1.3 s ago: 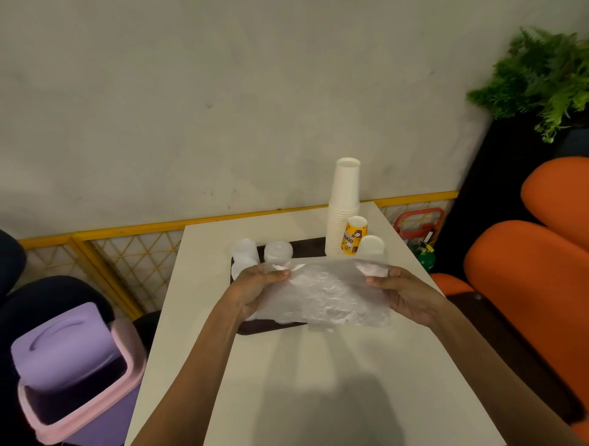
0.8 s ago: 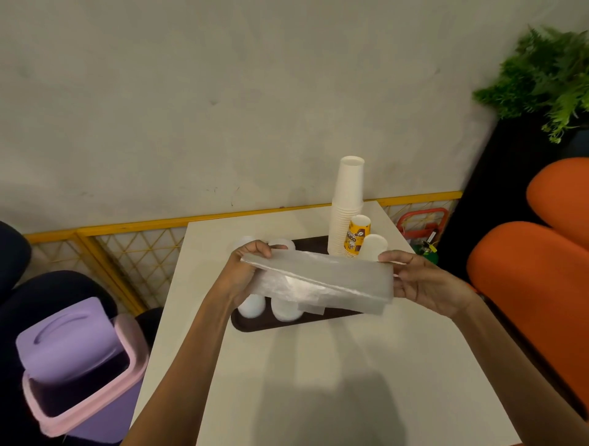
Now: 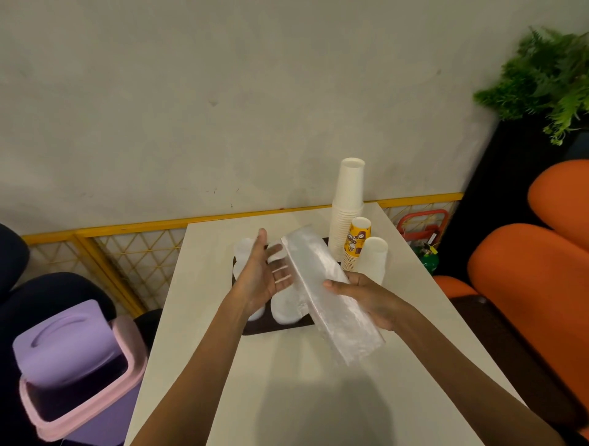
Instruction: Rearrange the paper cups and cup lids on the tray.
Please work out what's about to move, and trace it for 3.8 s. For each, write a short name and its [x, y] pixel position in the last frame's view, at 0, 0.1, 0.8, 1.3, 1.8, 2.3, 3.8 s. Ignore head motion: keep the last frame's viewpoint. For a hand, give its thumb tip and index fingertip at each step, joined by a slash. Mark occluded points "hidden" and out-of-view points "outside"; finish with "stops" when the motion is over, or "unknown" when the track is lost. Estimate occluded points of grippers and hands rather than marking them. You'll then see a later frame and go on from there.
clear plastic bag: [329, 294] [327, 295] [326, 293] [320, 297] [314, 309] [310, 319] [87, 364]
left hand: [271, 230]/[291, 246] [294, 243]/[303, 252] [316, 287]/[311, 282] [304, 279]/[311, 270] [283, 287]/[304, 275] [298, 303]/[294, 312] [78, 368]/[76, 367]
right hand: [322, 285]/[315, 281] [318, 286]/[309, 282] [332, 268]/[322, 264] [334, 278]/[325, 268] [313, 294]/[305, 286] [312, 303]/[309, 297] [112, 357]/[121, 353]

